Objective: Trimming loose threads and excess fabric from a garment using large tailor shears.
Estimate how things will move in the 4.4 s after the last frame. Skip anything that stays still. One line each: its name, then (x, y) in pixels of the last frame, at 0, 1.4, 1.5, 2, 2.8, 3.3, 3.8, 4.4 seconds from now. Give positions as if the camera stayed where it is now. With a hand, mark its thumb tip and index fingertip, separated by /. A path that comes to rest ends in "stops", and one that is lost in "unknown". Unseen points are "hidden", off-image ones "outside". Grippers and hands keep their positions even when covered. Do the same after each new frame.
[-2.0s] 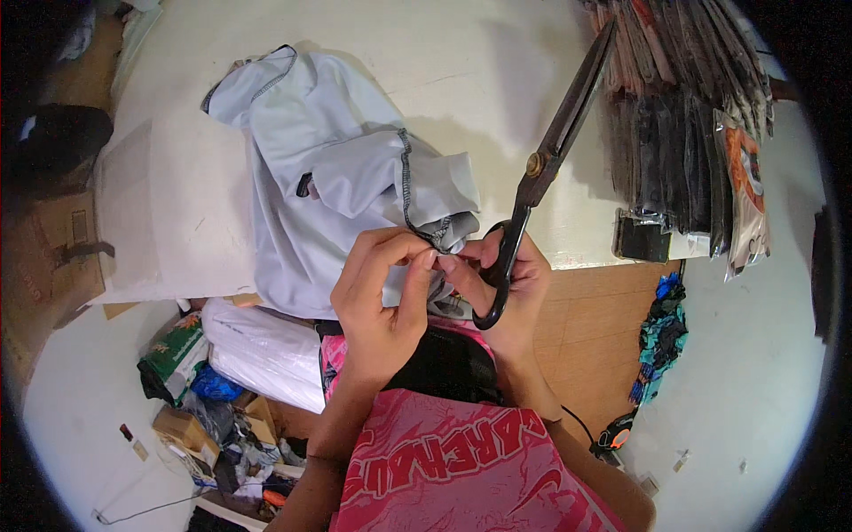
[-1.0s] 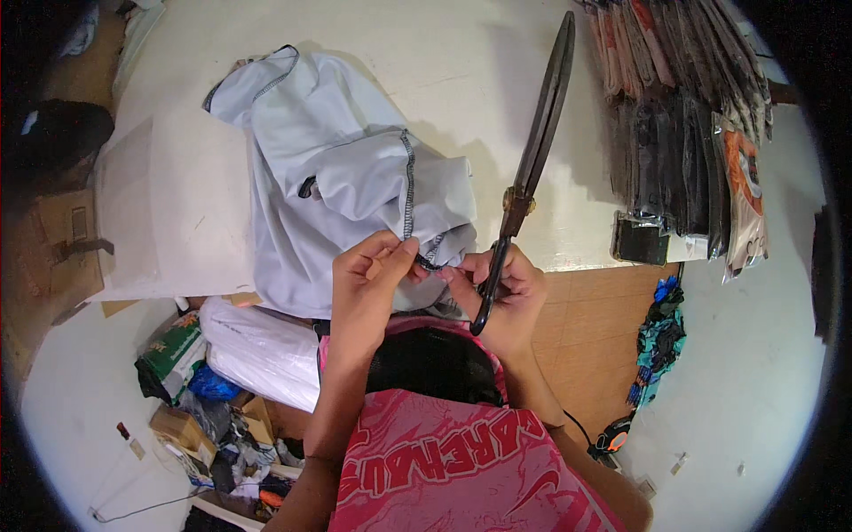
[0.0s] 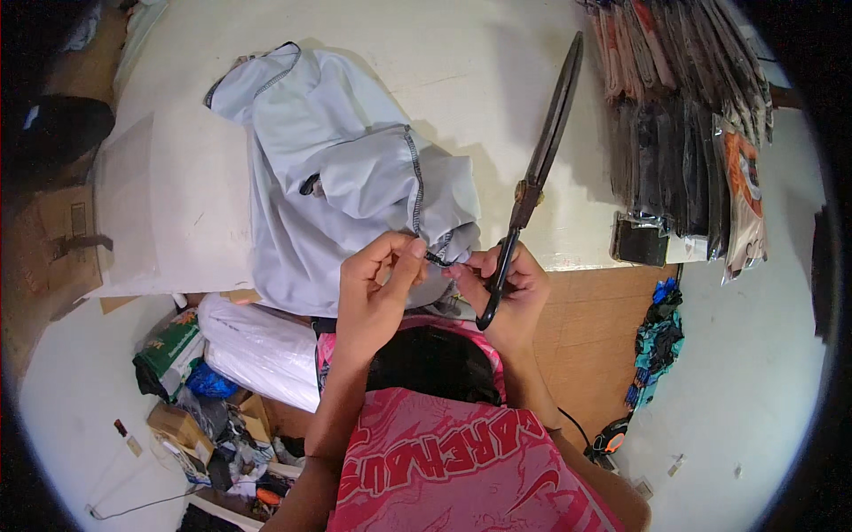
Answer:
large black tailor shears: (528, 194) (535, 178) (533, 187) (484, 330) (485, 316) (494, 313) (553, 220) (538, 150)
left hand: (419, 246)/(424, 258) (413, 258)/(419, 252) (411, 253)/(416, 246) (412, 244)/(418, 235) (408, 250)/(412, 239) (409, 247)/(419, 237) (504, 294)/(516, 276) (368, 251)/(362, 224)
right hand: (461, 270)/(485, 271) (470, 264)/(496, 262) (477, 280)/(503, 277) (491, 411)/(507, 391) (499, 401)/(517, 381) (495, 386)/(519, 380) (533, 280)/(539, 287) (538, 203)/(553, 186)

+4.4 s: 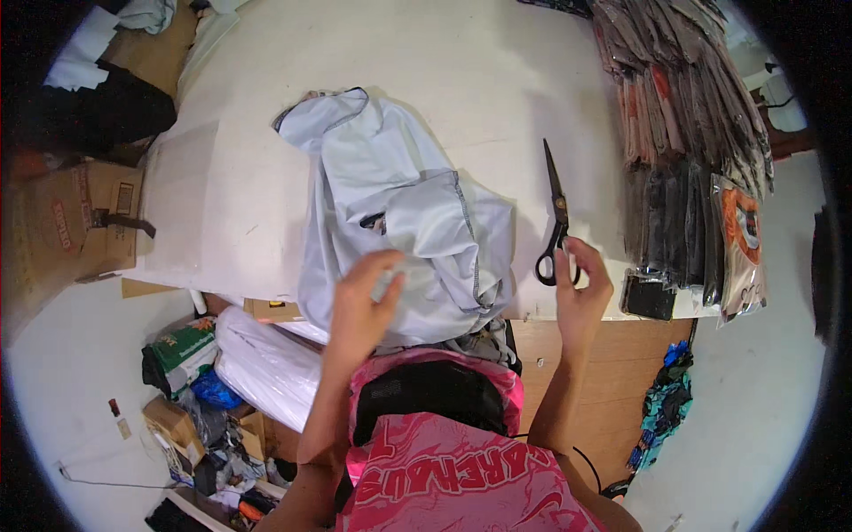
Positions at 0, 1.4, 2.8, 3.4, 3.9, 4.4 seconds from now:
pale blue and beige shirt: (397, 219) (399, 116) (337, 55) hidden (380, 9) (391, 58)
left hand: (407, 283)/(405, 259) (387, 223)/(374, 174) (102, 50)/(109, 42) unknown
right hand: (556, 255)/(569, 241) (428, 225)/(429, 192) unknown

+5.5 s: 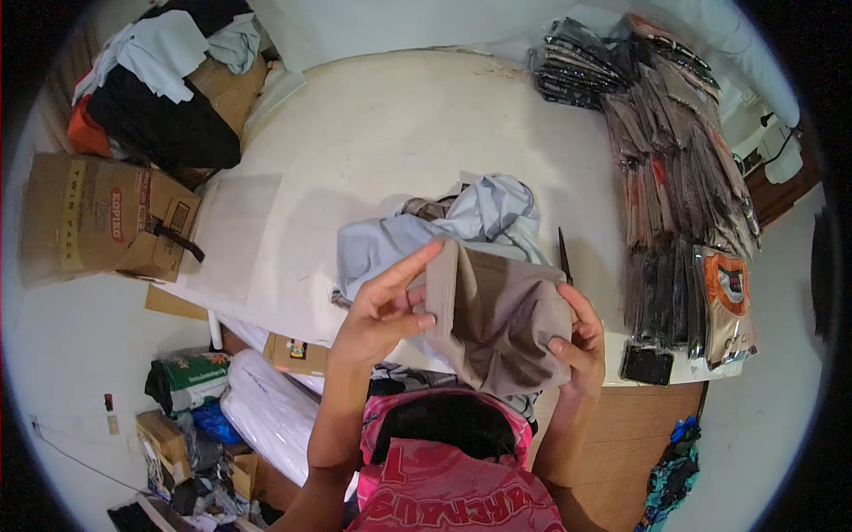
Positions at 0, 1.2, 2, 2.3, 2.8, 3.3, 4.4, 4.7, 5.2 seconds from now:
pale blue and beige shirt: (450, 266) (457, 260) (476, 272) (476, 273) (476, 273) (468, 270) stops
left hand: (434, 325)/(435, 245) (452, 308)/(448, 253) (456, 313)/(442, 334) (458, 319)/(442, 339) (466, 319)/(447, 340) (467, 312)/(458, 334) (490, 315)/(492, 338) (489, 313)/(490, 336) (483, 314)/(486, 329)
right hand: (550, 349)/(557, 285) (502, 334)/(509, 320) (502, 359)/(503, 346) (495, 347)/(499, 323) (524, 328)/(527, 317) (553, 347)/(568, 329) (557, 380)/(560, 378) (511, 377)/(536, 349) (537, 344)/(545, 339)

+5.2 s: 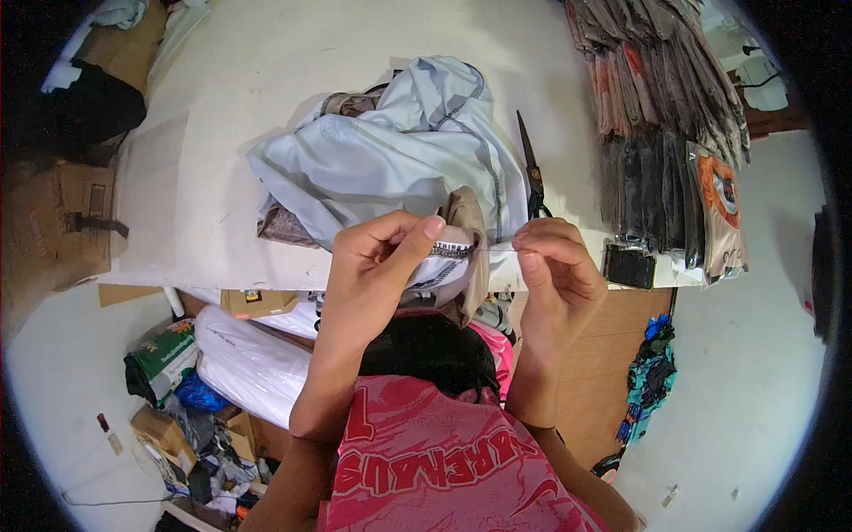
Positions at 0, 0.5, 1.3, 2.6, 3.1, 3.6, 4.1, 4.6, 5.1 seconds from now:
large black tailor shears: (534, 177) (534, 177) (538, 178) (450, 344) (438, 322) (433, 315) (457, 294) (444, 153) (455, 149)
pale blue and beige shirt: (399, 170) (409, 167) (420, 164) (399, 173) (402, 181) (408, 182) (414, 186) (417, 183) (392, 180)
left hand: (433, 221)/(440, 240) (430, 250)/(451, 245) (400, 234)/(404, 225) (342, 202)/(346, 194) (318, 216)/(322, 201) (311, 225)/(317, 206) (295, 225)/(301, 208) (290, 235)/(299, 222) (181, 293)/(183, 270)
right hand: (512, 254)/(522, 247) (583, 238)/(587, 233) (550, 229)/(553, 218) (524, 431)/(467, 383) (514, 381)/(474, 376) (515, 366)/(475, 379) (513, 344)/(500, 372) (394, 237)/(417, 218) (435, 228)/(456, 226)

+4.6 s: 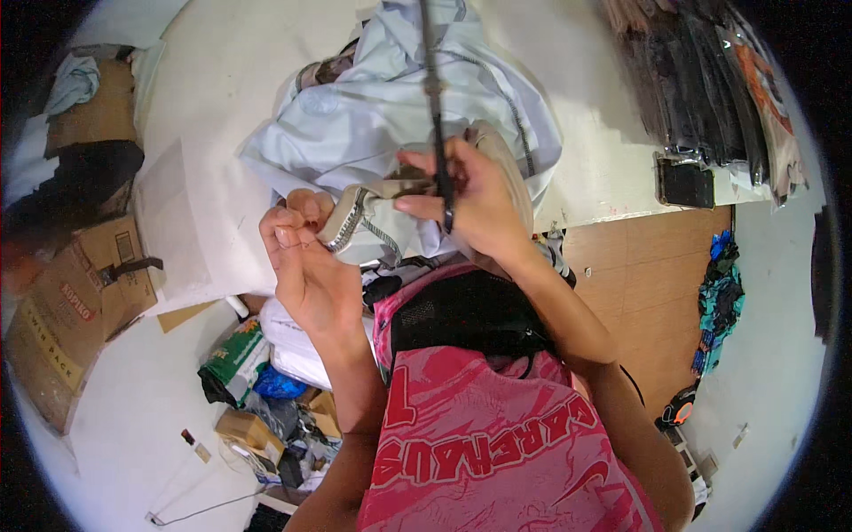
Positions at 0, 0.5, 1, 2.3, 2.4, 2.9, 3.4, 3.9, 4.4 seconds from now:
large black tailor shears: (434, 90) (440, 82) (515, 61) (664, 77) (674, 92) (666, 78) (648, 95) (701, 102) (685, 113)
pale blue and beige shirt: (406, 133) (379, 138) (379, 141) (373, 140) (376, 137) (372, 136) (384, 132) stops
left hand: (275, 234)/(281, 217) (208, 312)/(207, 289) (475, 260)/(495, 206) (434, 225)/(461, 201) (437, 223)/(464, 200) (426, 242)/(456, 230) (448, 250)/(471, 234) (434, 246)/(463, 233) (415, 224)/(428, 201)
right hand: (402, 199)/(425, 170) (442, 179)/(468, 170) (540, 191)/(553, 178) (495, 253)/(567, 224) (491, 244)/(563, 219) (502, 255)/(573, 223) (494, 253)/(558, 237) (546, 222)/(602, 219) (524, 266)/(590, 253)

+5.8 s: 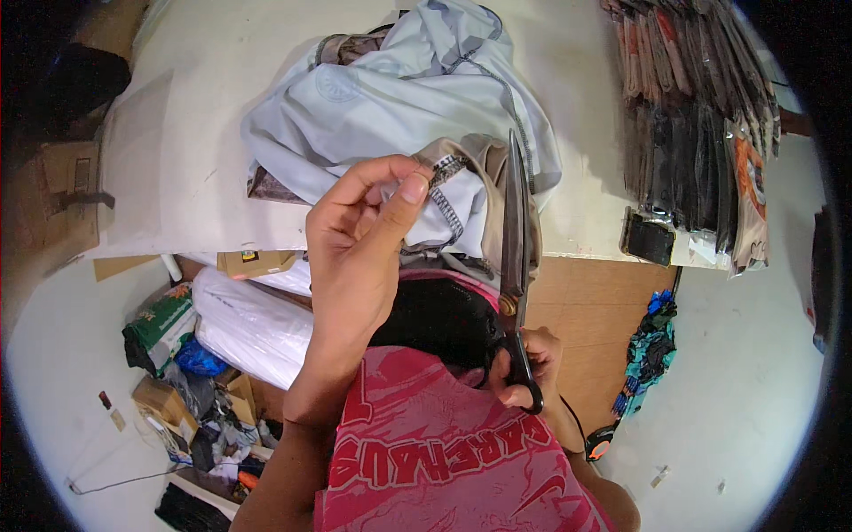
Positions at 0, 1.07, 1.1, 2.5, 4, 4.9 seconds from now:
large black tailor shears: (510, 305) (502, 326) (502, 326) (584, 94) (601, 164) (610, 134)
pale blue and beige shirt: (406, 122) (409, 124) (409, 124) (408, 126) (435, 117) (451, 109)
left hand: (415, 186)/(416, 162) (425, 202)/(436, 188) (425, 202)/(437, 187) (344, 274)/(350, 268) (390, 220)/(371, 212) (315, 157)/(302, 108)
right hand: (500, 399)/(509, 368) (532, 421)/(512, 390) (531, 420)/(512, 388) (497, 212)/(539, 201) (567, 212)/(578, 226) (543, 227)/(545, 208)

